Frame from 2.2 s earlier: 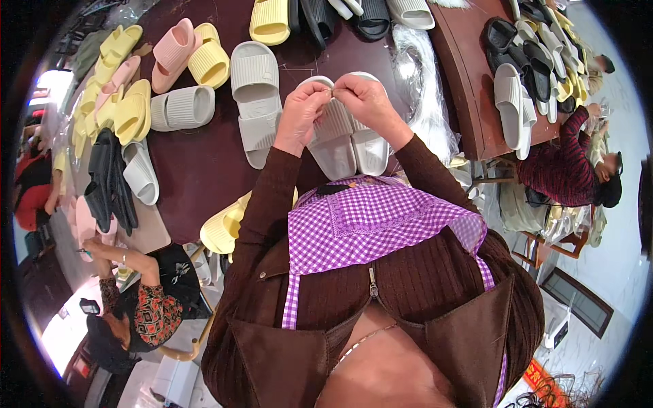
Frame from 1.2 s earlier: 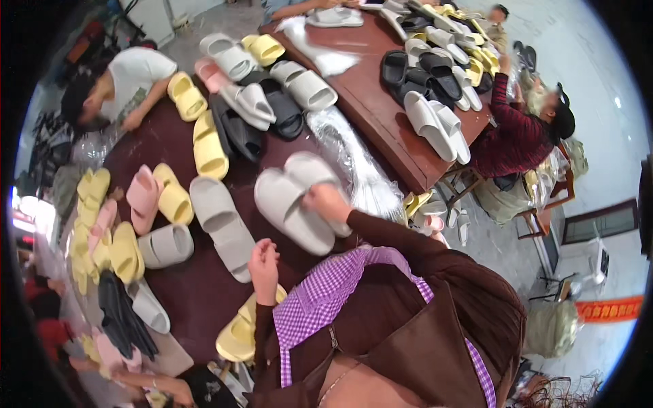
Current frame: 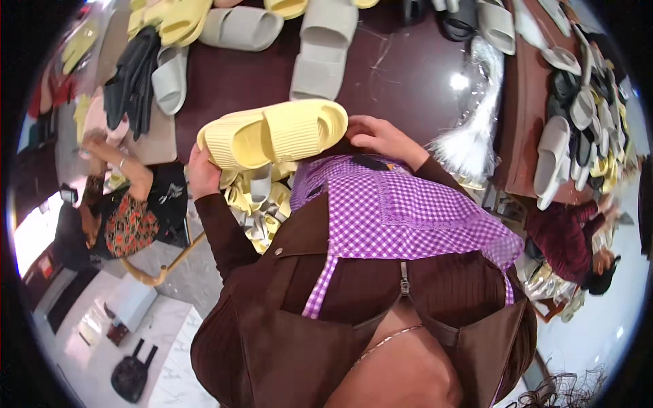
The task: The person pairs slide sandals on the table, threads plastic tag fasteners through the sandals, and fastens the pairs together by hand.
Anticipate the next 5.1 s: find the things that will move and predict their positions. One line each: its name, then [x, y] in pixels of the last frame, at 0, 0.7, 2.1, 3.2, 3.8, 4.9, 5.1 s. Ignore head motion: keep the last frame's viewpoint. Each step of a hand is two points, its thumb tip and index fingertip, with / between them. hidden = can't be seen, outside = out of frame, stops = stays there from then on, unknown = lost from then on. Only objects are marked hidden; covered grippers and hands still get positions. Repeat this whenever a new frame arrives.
yellow slide sandal: [245, 141] [333, 87] [376, 74] stops
yellow slide sandal: [301, 129] [487, 129] [423, 91] [423, 91] [423, 91] [419, 88] [418, 87]
thin plastic tag fastener: hidden hidden hidden hidden [454, 123] [408, 143] [420, 123]
left hand: [206, 140]/[210, 133] [283, 48]/[287, 39] [400, 124]/[405, 116] [395, 116]/[398, 119] [368, 96]/[369, 100] [393, 139]/[391, 136] [396, 122]/[391, 121]
right hand: [353, 135]/[347, 125] [536, 134]/[530, 126] [442, 205]/[443, 205] [460, 148]/[465, 132] [464, 132]/[466, 121] [424, 101]/[421, 106] [421, 86]/[417, 87]

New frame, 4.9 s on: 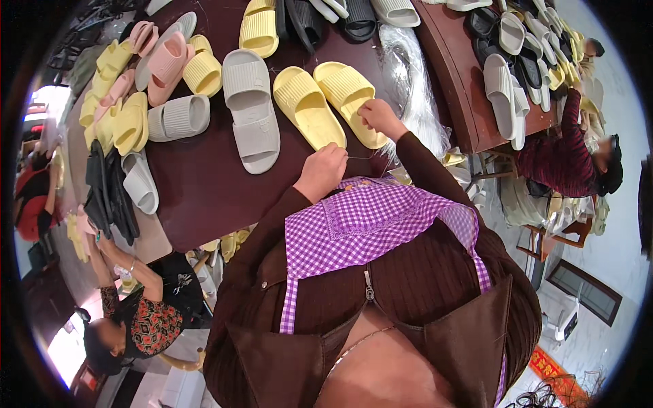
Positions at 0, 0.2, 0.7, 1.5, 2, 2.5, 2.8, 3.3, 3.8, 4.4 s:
yellow slide sandal: [308, 109] [308, 109] [308, 109] [303, 104] [303, 105] [313, 136] stops
yellow slide sandal: [349, 102] [348, 101] [350, 102] [351, 104] [350, 116] stops
thin plastic tag fastener: [359, 157] [362, 134] [369, 83] hidden hidden [306, 81] [308, 80] [302, 88] [299, 91] [304, 95]
left hand: [344, 159]/[342, 158] [342, 143]/[337, 144] [334, 121]/[330, 123] [319, 112]/[320, 107] [320, 112]/[320, 106] [304, 89]/[301, 76] [306, 89]/[308, 86] [292, 90]/[297, 89] stops
right hand: [360, 111]/[361, 116] [352, 99]/[349, 101] [373, 81]/[370, 79] [335, 62]/[336, 59] [309, 73]/[306, 70] [312, 82]/[311, 79] [312, 80]/[311, 78] [315, 92]/[312, 90] [304, 96]/[303, 93] [313, 91]/[313, 90]

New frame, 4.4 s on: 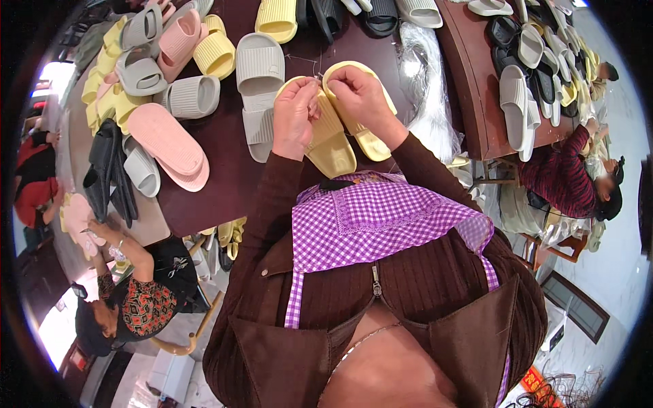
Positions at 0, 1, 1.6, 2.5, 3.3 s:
yellow slide sandal: [324, 131] [324, 131] [316, 124] [517, 42] [497, 25]
yellow slide sandal: [361, 115] [361, 115] [351, 107] [537, 55] [515, 45]
nested pair of gray slide sandals: [260, 96] [260, 96] [260, 96] [260, 96] [287, 92]
left hand: [313, 82]/[317, 83] [321, 87]/[322, 88] [287, 97]/[285, 88] [258, 123]/[252, 116] [269, 102]/[267, 93]
right hand: [333, 84]/[332, 82] [333, 88]/[332, 86] [346, 124]/[352, 118] [543, 63]/[541, 67] [348, 111]/[345, 96]

